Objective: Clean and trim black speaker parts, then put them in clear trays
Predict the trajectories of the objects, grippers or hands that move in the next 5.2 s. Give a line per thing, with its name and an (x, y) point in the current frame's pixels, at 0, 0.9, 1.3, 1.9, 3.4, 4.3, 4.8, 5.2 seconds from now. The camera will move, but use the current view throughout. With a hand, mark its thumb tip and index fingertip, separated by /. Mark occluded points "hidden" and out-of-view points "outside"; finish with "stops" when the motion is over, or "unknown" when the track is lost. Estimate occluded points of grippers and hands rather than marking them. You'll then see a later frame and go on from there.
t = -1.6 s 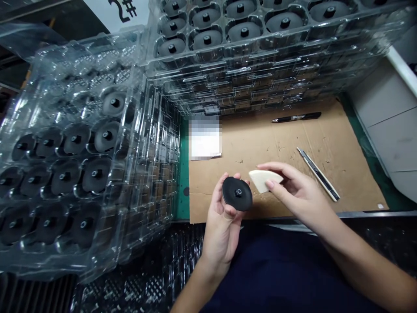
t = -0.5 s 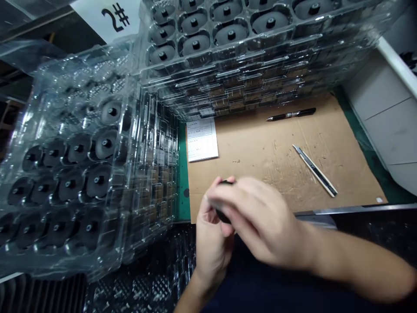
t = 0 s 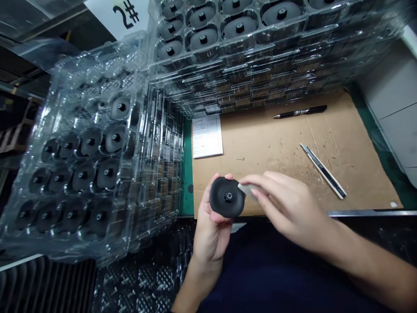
black oval speaker part: (227, 197) (222, 192) (228, 188) (235, 199) (238, 219) (231, 213) (228, 210) (222, 204)
cream wedge sponge: (247, 190) (255, 176) (259, 196) (220, 187) (255, 190) (226, 191) (261, 189) (223, 218)
left hand: (217, 214)/(218, 181) (209, 199)/(213, 178) (215, 192)/(220, 173) (241, 204)/(233, 180) (221, 226)/(238, 195) unknown
right hand: (255, 208)/(238, 196) (259, 179)/(249, 175) (264, 195)/(256, 190) (249, 212)/(229, 197) (262, 193)/(252, 189) (247, 196)/(231, 194) (265, 189)/(255, 183) (225, 224)/(209, 213)

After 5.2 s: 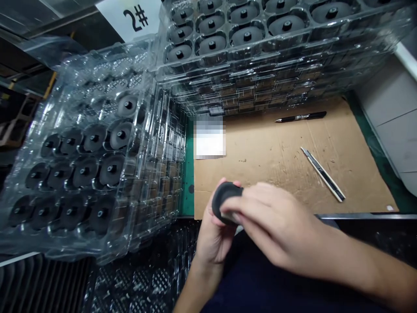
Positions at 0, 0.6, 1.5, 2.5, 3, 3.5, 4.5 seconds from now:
black oval speaker part: (227, 202) (240, 221) (238, 206) (228, 190) (228, 189) (229, 191) (237, 202)
cream wedge sponge: (228, 215) (239, 196) (247, 182) stops
cream and black utility knife: (324, 175) (324, 175) (324, 175) (280, 198) (278, 196) (278, 199) (277, 212)
left hand: (227, 211)/(228, 186) (224, 219)/(242, 200) (234, 215)/(224, 182) (245, 202)/(201, 183) (245, 199)/(205, 184) (245, 200)/(206, 185) (247, 224)/(225, 176)
right hand: (231, 220)/(215, 209) (240, 198)/(224, 197) (265, 183)/(256, 182) (276, 205)/(267, 194) (274, 202)/(266, 190) (274, 205)/(266, 192) (261, 217)/(247, 211)

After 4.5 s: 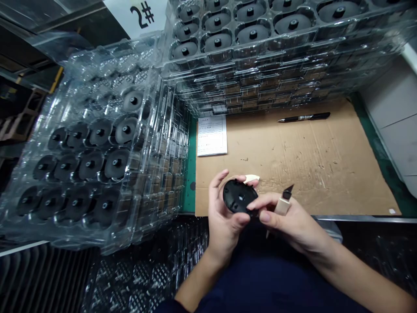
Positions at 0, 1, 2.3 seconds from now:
black oval speaker part: (240, 197) (254, 210) (245, 192)
cream and black utility knife: (280, 209) (323, 204) (289, 245)
left hand: (250, 219)/(228, 172) (247, 206)/(264, 191) (234, 201)/(244, 171)
right hand: (263, 213)/(249, 207) (301, 222)/(275, 211) (267, 253)/(252, 224)

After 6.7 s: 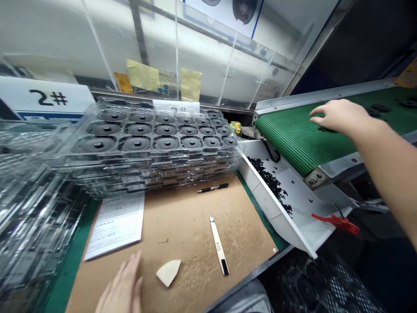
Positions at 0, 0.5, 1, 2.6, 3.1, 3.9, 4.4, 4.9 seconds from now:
cream wedge sponge: (169, 272) (169, 272) (169, 272) (169, 272) (169, 272) outside (165, 291) outside
black oval speaker part: (328, 129) (291, 166) (246, 211) (157, 300) (156, 294) (140, 306) outside hidden

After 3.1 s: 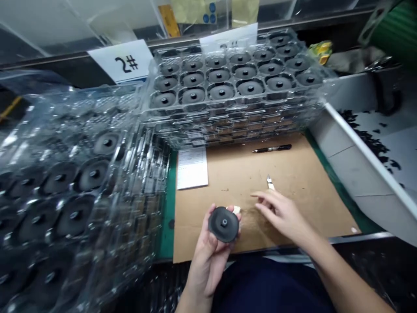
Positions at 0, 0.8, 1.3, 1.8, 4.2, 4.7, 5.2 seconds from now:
cream wedge sponge: (237, 210) (203, 250) (233, 227) (207, 243) hidden (227, 238) hidden
black oval speaker part: (223, 224) (213, 229) (226, 245) hidden (218, 263) stops
left hand: (214, 231)/(214, 207) (209, 245)/(209, 215) (218, 260)/(220, 221) unknown
right hand: (259, 204)/(252, 198) (219, 251)/(202, 243) (242, 248)/(225, 240) (227, 244)/(211, 241) (248, 231)/(240, 227) (229, 253)/(211, 252) (217, 251)/(200, 251)

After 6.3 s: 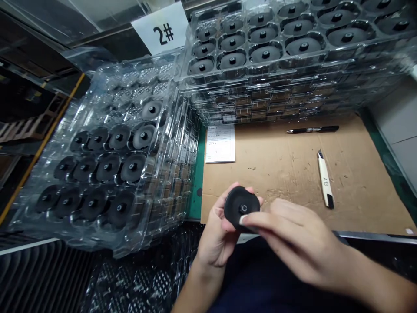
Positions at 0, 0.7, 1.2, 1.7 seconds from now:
cream wedge sponge: (245, 221) (277, 207) (264, 200) hidden
black oval speaker part: (242, 209) (248, 219) (257, 215) hidden
left hand: (239, 218)/(239, 181) (229, 224)/(249, 195) (244, 214)/(258, 202) unknown
right hand: (263, 226)/(243, 215) (279, 204)/(269, 197) (272, 207)/(250, 200) (269, 199)/(248, 195)

